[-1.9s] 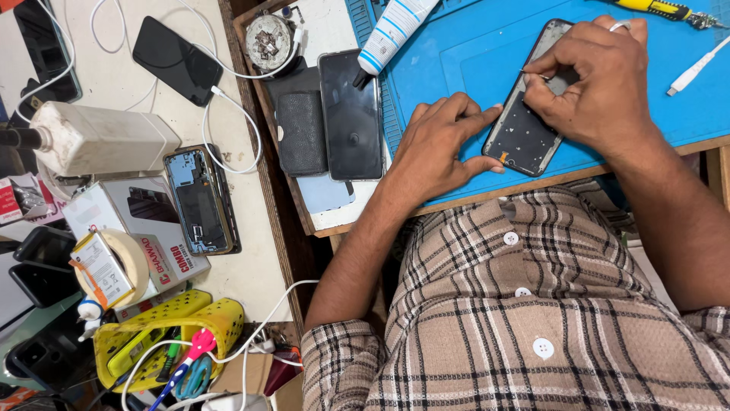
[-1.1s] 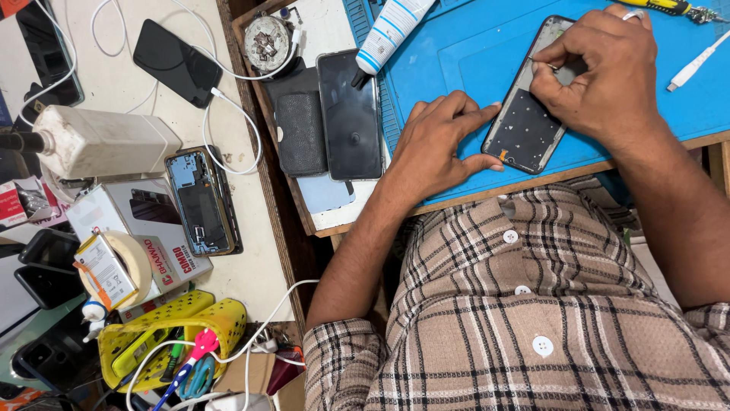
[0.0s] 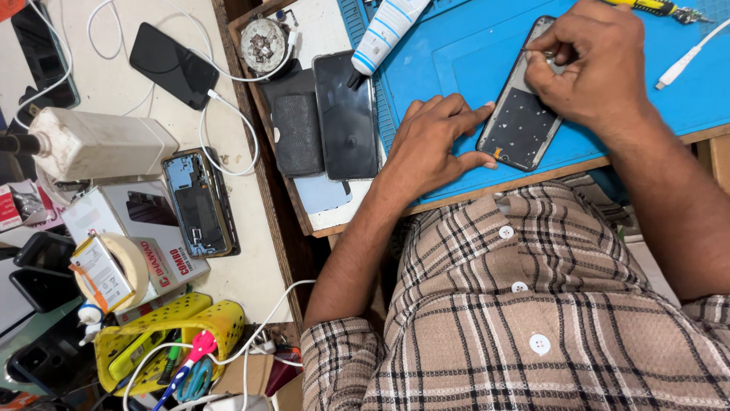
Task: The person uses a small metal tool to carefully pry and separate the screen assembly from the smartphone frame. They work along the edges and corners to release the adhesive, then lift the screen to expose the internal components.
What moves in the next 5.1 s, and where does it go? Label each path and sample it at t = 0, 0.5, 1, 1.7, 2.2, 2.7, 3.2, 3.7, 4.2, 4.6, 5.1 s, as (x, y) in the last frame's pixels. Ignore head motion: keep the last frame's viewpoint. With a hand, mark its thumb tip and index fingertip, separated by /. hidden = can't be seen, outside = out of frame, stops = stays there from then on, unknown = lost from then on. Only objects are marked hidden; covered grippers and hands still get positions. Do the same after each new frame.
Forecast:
smartphone frame with grey metal plate and black patch: (527, 94) (523, 94) (522, 93) (523, 93) (522, 94) (526, 83) (527, 69) (528, 73) (532, 82) stops
small thin metal pry tool: (530, 50) (523, 73) (516, 81) (525, 65) (521, 60) hidden hidden hidden (566, 12) stops
left hand: (495, 174)/(489, 108) (495, 175)/(489, 109) (492, 173)/(487, 107) (498, 145)/(489, 106) (494, 148)/(485, 109) (465, 111)/(483, 82) (494, 106)/(486, 55) (515, 141)/(488, 55) (511, 165)/(478, 80) (512, 169)/(481, 84) (511, 172)/(480, 87)
right hand: (534, 52)/(535, 45) (523, 81)/(533, 80) (513, 89)/(522, 87) (522, 70)/(529, 67) (526, 67)/(532, 60) (549, 58)/(551, 42) (569, 51)/(568, 36) (577, 19)/(580, 2) (579, 19)/(583, 12) (573, 20)/(579, 17) (575, 21)/(576, 19)

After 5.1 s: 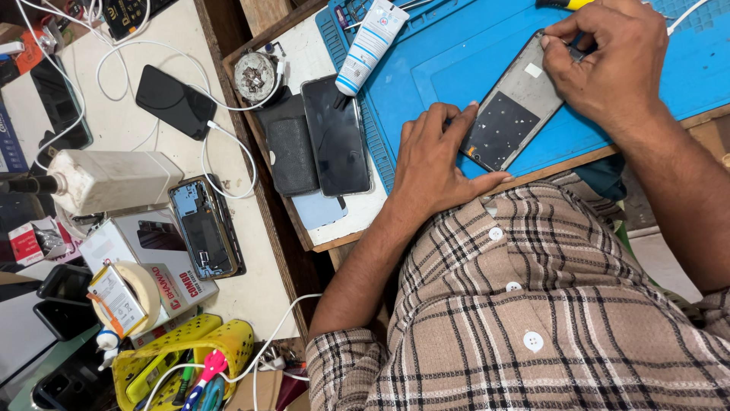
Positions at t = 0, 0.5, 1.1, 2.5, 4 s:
small thin metal pry tool: (544, 35) (539, 40) hidden (524, 66) (521, 79)
right hand: (558, 40)/(558, 38) (557, 50)/(553, 51) (554, 65)/(554, 69) (543, 75)/(541, 76) (525, 82)/(528, 75)

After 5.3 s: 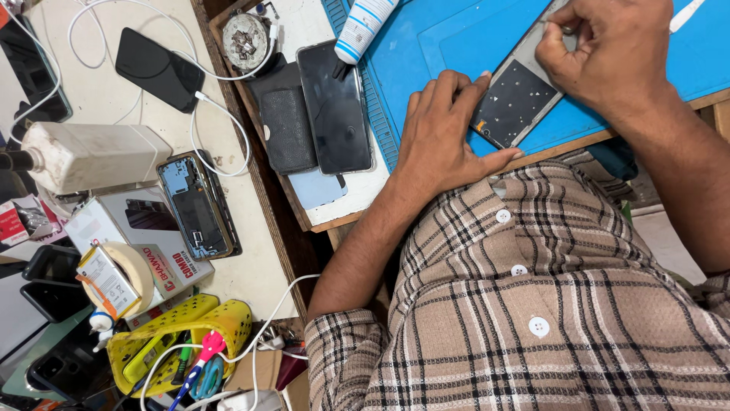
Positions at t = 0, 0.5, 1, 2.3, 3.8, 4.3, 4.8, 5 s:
smartphone frame with grey metal plate and black patch: (533, 73) (542, 72) (520, 61) (501, 130) (493, 126) stops
small thin metal pry tool: (549, 23) (576, 30) (603, 37) (575, 115) (568, 82) (478, 84) (464, 81) (465, 82)
left hand: (517, 158)/(483, 78) (511, 158)/(484, 76) (469, 113)/(436, 29) (484, 104)/(453, 84) (463, 124)/(447, 65) (454, 105)/(434, 62) (453, 105)/(438, 74) (453, 103)/(437, 72)
right hand: (556, 24)/(561, 29) outside/(627, 15) (603, 41)/(610, 29) (577, 115)/(588, 112) (577, 86)/(580, 80) (483, 88)/(491, 79) (464, 82)/(474, 79) (465, 82)/(475, 81)

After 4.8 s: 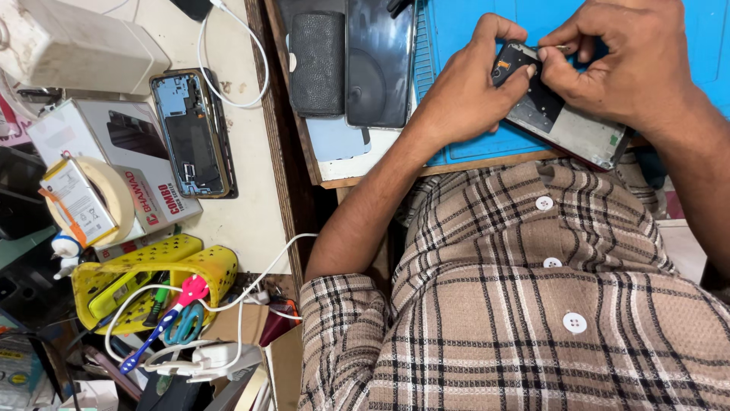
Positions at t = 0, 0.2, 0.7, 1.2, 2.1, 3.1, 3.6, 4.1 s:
small thin metal pry tool: (547, 48) (548, 49) (550, 50) (570, 59) (664, 115) (534, 32) (539, 38) (549, 42)
left hand: (529, 73)/(515, 35) (529, 71)/(516, 33) (532, 70)/(519, 32) (534, 69)/(520, 29) (540, 71)/(525, 33) (539, 69)/(523, 57) (538, 69)/(522, 58) (541, 68)/(529, 49)
right hand: (547, 49)/(558, 47) (548, 49)/(558, 50) (552, 54)/(562, 51) (574, 59)/(581, 63) (664, 116)/(679, 116) (557, 48)/(555, 46) (560, 41)/(558, 43) (564, 48)/(565, 48)

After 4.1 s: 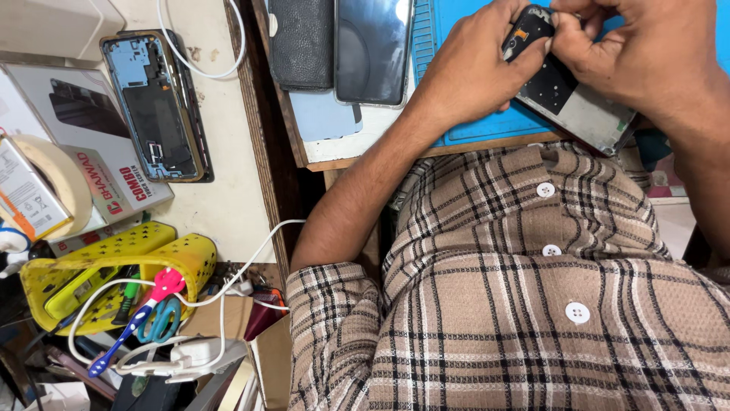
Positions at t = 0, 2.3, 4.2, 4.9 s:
smartphone frame with grey metal plate and black patch: (568, 80) (580, 90) stops
small thin metal pry tool: (558, 14) hidden (543, 14) (538, 30)
left hand: (548, 43)/(535, 22) (556, 51)/(546, 19) (554, 50)/(545, 15) (541, 68)/(550, 10)
right hand: (574, 21)/(575, 21) (568, 29)/(556, 23) (572, 31)/(575, 20) (558, 46)/(566, 28)

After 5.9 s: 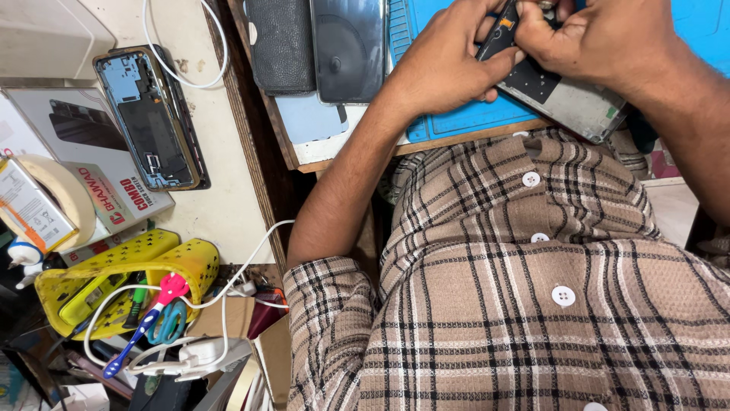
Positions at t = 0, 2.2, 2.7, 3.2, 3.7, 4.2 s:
smartphone frame with grey metal plate and black patch: (555, 71) (557, 63) (558, 63) (553, 65) (552, 61) (564, 30)
small thin metal pry tool: hidden hidden hidden hidden (640, 75) (673, 24)
left hand: (517, 55)/outside (526, 20)/(496, 49) (528, 18)/(497, 51) (524, 19)/(505, 34) (523, 19)/outside (517, 11)/outside

